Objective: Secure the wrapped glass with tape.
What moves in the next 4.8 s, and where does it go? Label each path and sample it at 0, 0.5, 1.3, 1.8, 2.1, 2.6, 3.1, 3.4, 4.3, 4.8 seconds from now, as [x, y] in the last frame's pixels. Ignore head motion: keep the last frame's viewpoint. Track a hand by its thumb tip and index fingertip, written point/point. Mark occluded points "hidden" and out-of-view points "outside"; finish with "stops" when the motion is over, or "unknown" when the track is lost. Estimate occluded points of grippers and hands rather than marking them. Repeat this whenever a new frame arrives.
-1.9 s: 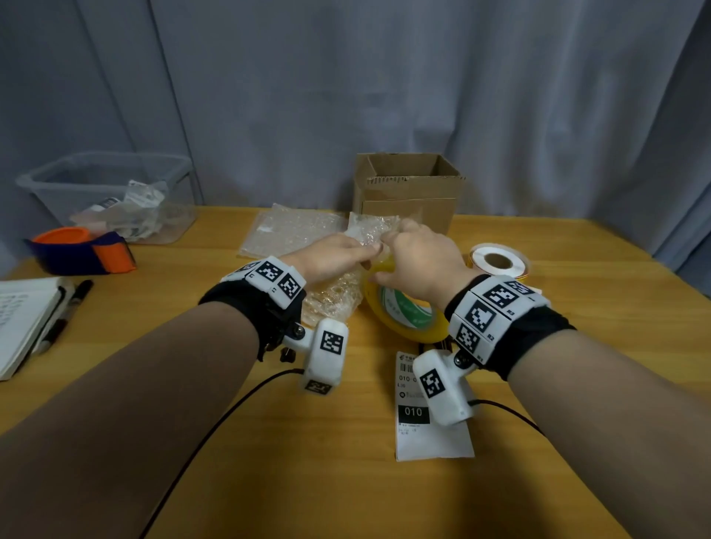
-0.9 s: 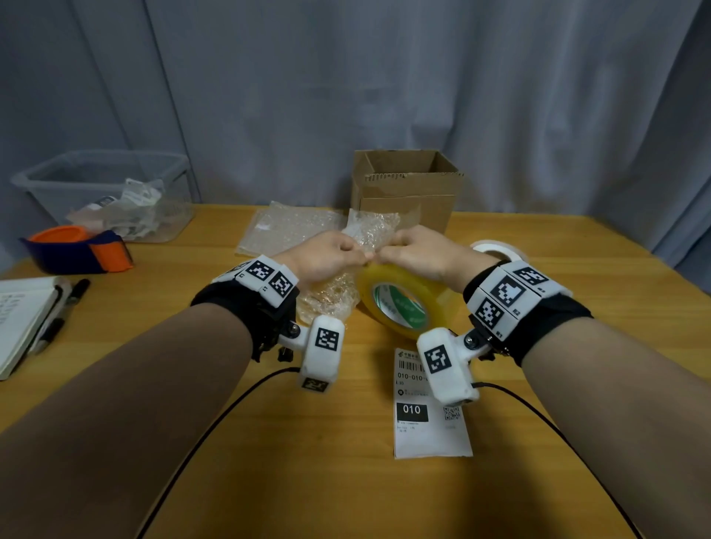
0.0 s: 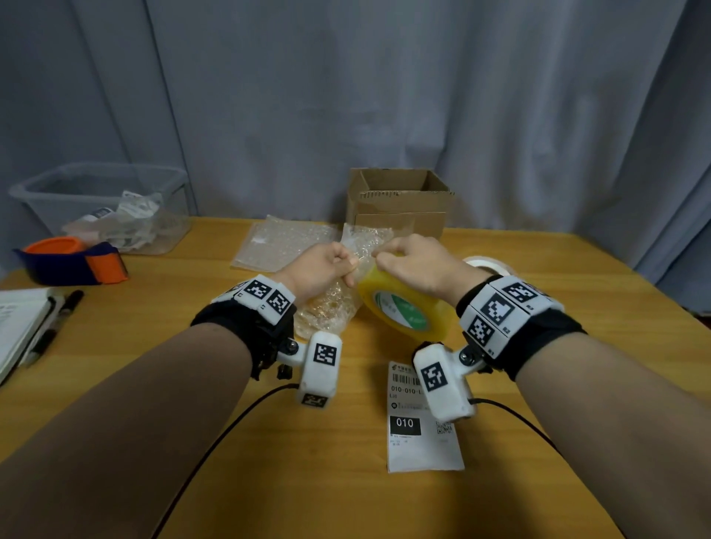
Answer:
yellow tape roll: [402, 302] [406, 305] [401, 322] [397, 332] [400, 329] [393, 322] [405, 311] [403, 319] [441, 314] [431, 326]
bubble-wrapped glass: [342, 283] [343, 284] [344, 286] [349, 288] [349, 288] [353, 283] [351, 283] [347, 284] [352, 286] [356, 287]
left hand: [359, 258]/[358, 270] [371, 268]/[366, 279] [371, 269]/[387, 249] [368, 285]/[383, 269] [371, 287]/[374, 284] [365, 268]/[364, 273] [361, 257]/[362, 264] [367, 276]/[371, 271] [358, 263]/[359, 267] [373, 268]/[369, 270]
right hand: [375, 256]/[368, 255] [370, 260]/[374, 251] [390, 283]/[393, 267] [389, 292]/[386, 275] [388, 289]/[382, 273] [387, 306]/[378, 272] [394, 281]/[388, 255] [392, 291]/[385, 271] [442, 291]/[431, 266] [445, 303]/[432, 275]

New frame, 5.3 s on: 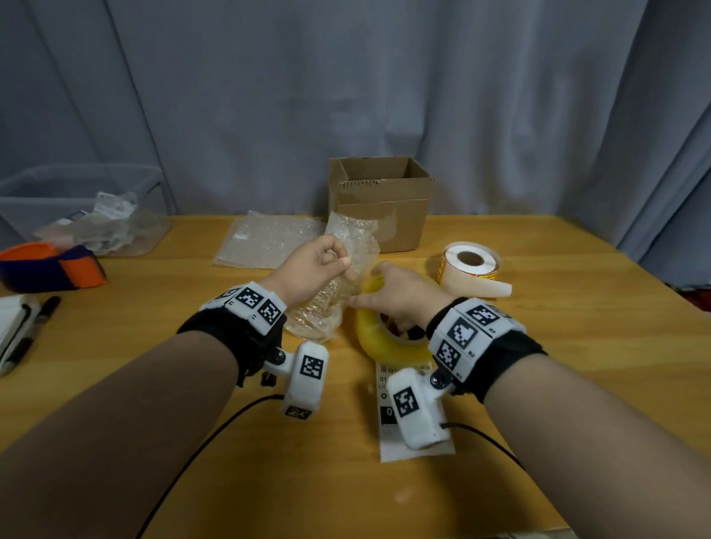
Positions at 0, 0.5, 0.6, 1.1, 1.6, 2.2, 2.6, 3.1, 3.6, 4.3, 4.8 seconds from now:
yellow tape roll: [396, 326] [404, 291] [406, 293] [391, 293] [386, 291] [391, 286] [381, 288] [352, 294] [338, 310] [332, 306] [329, 299]
bubble-wrapped glass: [336, 278] [331, 274] [328, 272] [325, 273] [325, 277] [332, 267] [326, 264] [290, 276] [266, 282] stops
left hand: [351, 261]/[348, 263] [348, 245]/[346, 252] [341, 243]/[341, 254] [331, 253]/[323, 255] [329, 248]/[336, 246] [330, 259]/[322, 253] [339, 251]/[299, 246] [312, 268]/[277, 261] [282, 250]/[258, 274] [280, 266]/[241, 276] [291, 275]/[241, 260]
right hand: [347, 295]/[373, 269] [385, 245]/[382, 248] [381, 241]/[379, 245] [366, 254]/[377, 266] [356, 254]/[367, 251] [360, 267]/[356, 243] [351, 271]/[345, 250] [313, 280]/[305, 259] [303, 301]/[291, 284] [293, 300]/[276, 277] [289, 272]/[299, 255]

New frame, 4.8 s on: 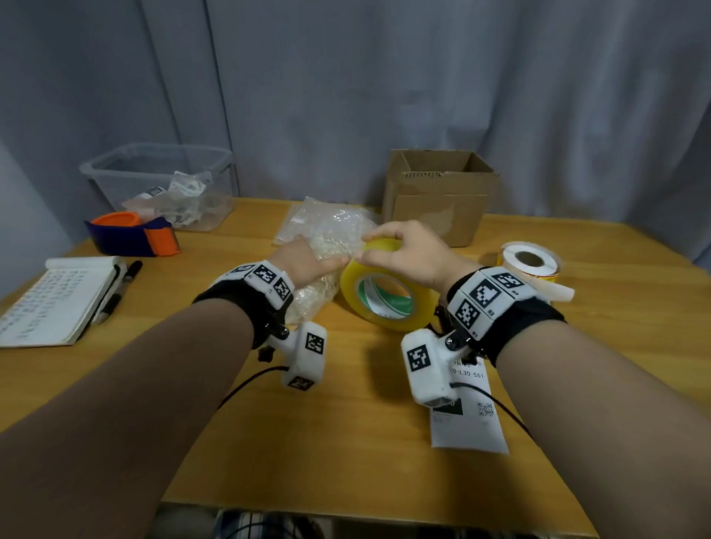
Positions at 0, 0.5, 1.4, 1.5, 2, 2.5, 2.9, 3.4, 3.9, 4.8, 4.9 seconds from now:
yellow tape roll: [388, 284] [389, 304] [384, 294] [387, 287] [373, 271] [367, 280] [370, 283] [367, 281] [367, 276] [347, 282] [347, 285]
bubble-wrapped glass: [324, 267] [405, 227] [435, 257] [439, 261] [433, 260] [425, 256] [443, 265] [433, 262] stops
black-handled scissors: [445, 312] [445, 312] [445, 312] [445, 312] [445, 312] [445, 312] [445, 312] [461, 310] [476, 273] [447, 277] [442, 278]
left hand: [348, 259]/[300, 242] [396, 242]/[379, 202] [428, 210]/[402, 204] [432, 225]/[398, 220] [412, 247]/[407, 225] [407, 251]/[399, 234] [409, 256]/[397, 233] [401, 251]/[388, 229] [404, 226]/[385, 232] [397, 253]/[383, 257] [394, 251]/[379, 255]
right hand: [353, 254]/[360, 240] [384, 249]/[394, 256] [407, 235]/[420, 240] [412, 239]/[429, 239] [413, 235]/[403, 224] [417, 242]/[420, 218] [427, 249]/[430, 250] [453, 314]/[465, 309] [469, 292]/[470, 285] [426, 265]/[433, 308] [421, 265]/[431, 305]

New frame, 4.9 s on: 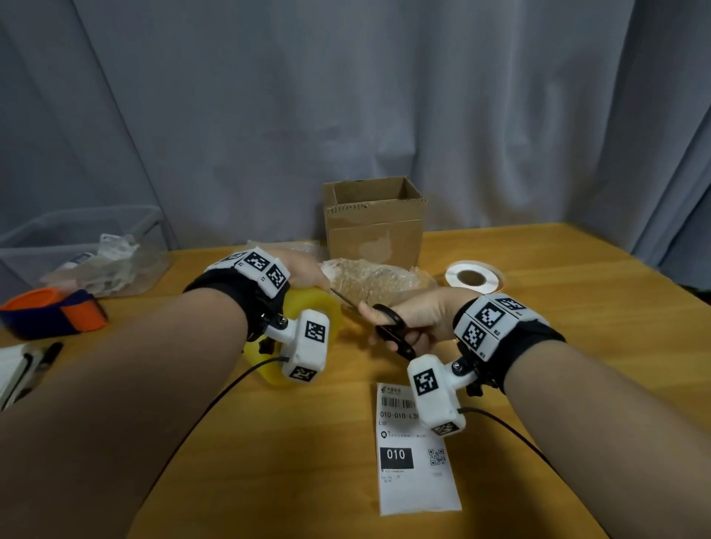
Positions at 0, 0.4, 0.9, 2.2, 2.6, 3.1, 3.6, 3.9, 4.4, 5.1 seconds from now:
yellow tape roll: [292, 331] [292, 333] [289, 335] [281, 352] [281, 352] [274, 358] [276, 365] [247, 362] [217, 378] [246, 380]
bubble-wrapped glass: [378, 284] [378, 284] [378, 284] [378, 284] [378, 284] [378, 284] [378, 284] [378, 284] [359, 296] [371, 285]
black-handled scissors: [378, 318] [388, 315] [393, 319] [386, 352] stops
left hand: [331, 292]/[319, 297] [330, 291]/[320, 301] [312, 292]/[312, 292] [308, 287]/[309, 287] [309, 288]/[308, 283] [298, 280]/[304, 288] [309, 287]/[312, 274] [279, 288]/[281, 291] [284, 348]/[281, 334] [347, 277]/[353, 259]
right hand: [355, 307]/[373, 346] [364, 319]/[388, 338] [377, 335]/[398, 337] [316, 283]/[315, 288] [311, 271]/[318, 255] [307, 288]/[309, 278] [308, 287]/[323, 296] [318, 289]/[332, 300] [350, 280]/[355, 282] [351, 279]/[360, 262]

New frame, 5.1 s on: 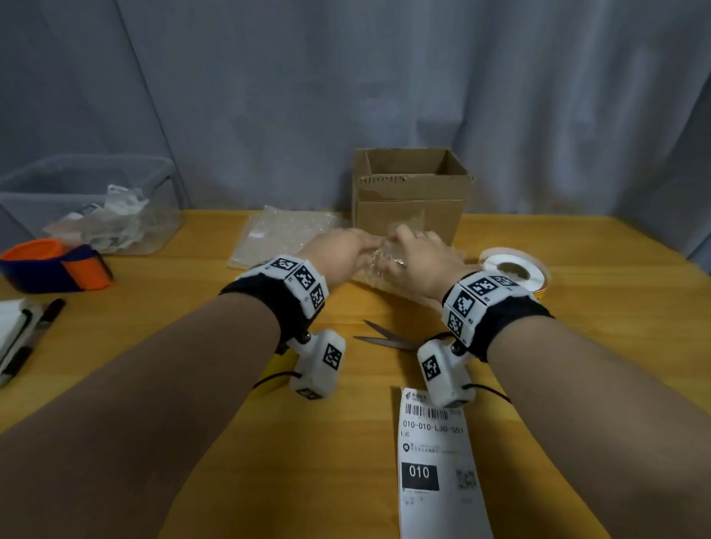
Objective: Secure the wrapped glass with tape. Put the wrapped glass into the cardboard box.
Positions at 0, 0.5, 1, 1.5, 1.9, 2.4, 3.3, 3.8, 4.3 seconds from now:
bubble-wrapped glass: [394, 267] [391, 258] [388, 236] [379, 239] [373, 246] [383, 237] [375, 230] [373, 185] [375, 148]
left hand: [373, 258]/[381, 238] [367, 252]/[358, 221] [380, 287]/[351, 232] [388, 290]/[351, 222] [376, 288]/[345, 215] [374, 280]/[362, 194] [383, 264]/[346, 195] [393, 230]/[353, 175] [392, 203]/[348, 150]
right hand: [379, 262]/[389, 242] [388, 295]/[396, 235] [376, 271]/[389, 179] [402, 205]/[399, 223] [392, 198]/[373, 230] [430, 187]/[420, 182] [412, 176]/[412, 181] [399, 182]/[396, 196] [434, 140]/[441, 172]

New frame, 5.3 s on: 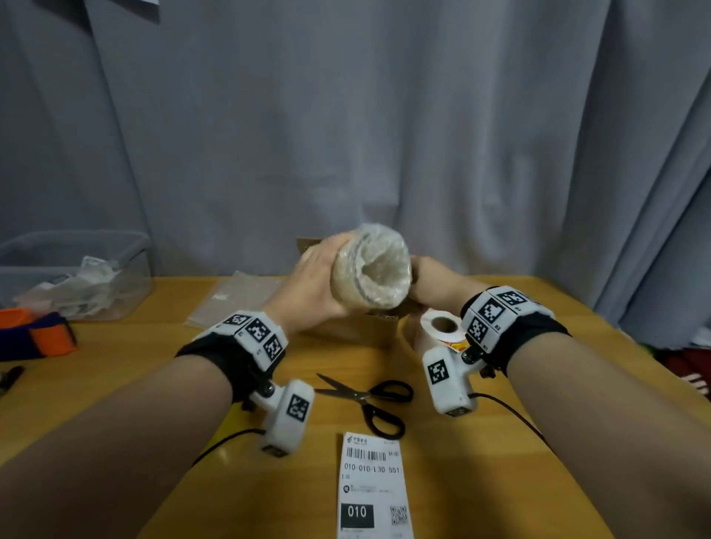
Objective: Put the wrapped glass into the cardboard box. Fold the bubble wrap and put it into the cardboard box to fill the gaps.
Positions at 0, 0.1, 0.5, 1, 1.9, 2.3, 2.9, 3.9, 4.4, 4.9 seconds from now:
bubble-wrapped glass: [372, 268] [372, 285] [365, 309] [380, 317] [383, 306] hidden hidden hidden hidden hidden
cardboard box: [355, 287] [360, 290] [351, 311] [355, 306] [367, 292] [362, 289] [358, 288] [355, 290] [353, 297] [353, 297]
bubble wrap sheet: [238, 299] [238, 299] [238, 299] [238, 299] [238, 299] [238, 299] [249, 310] [240, 274] [325, 203] [318, 222]
left hand: [378, 308]/[359, 234] [375, 328]/[363, 251] [356, 343]/[370, 272] [374, 341]/[389, 287] [378, 297]/[373, 276] [290, 277]/[287, 269] [268, 339]/[272, 333] [225, 256]/[230, 269] [297, 216]/[300, 221] [293, 216]/[261, 208]
right hand: [395, 289]/[383, 272] [399, 297]/[385, 264] [412, 314]/[391, 259] [415, 317]/[397, 263] [418, 283]/[411, 253] [402, 242]/[398, 229] [326, 276]/[314, 264] [319, 261]/[311, 239] [338, 188]/[333, 200] [336, 216]/[341, 204]

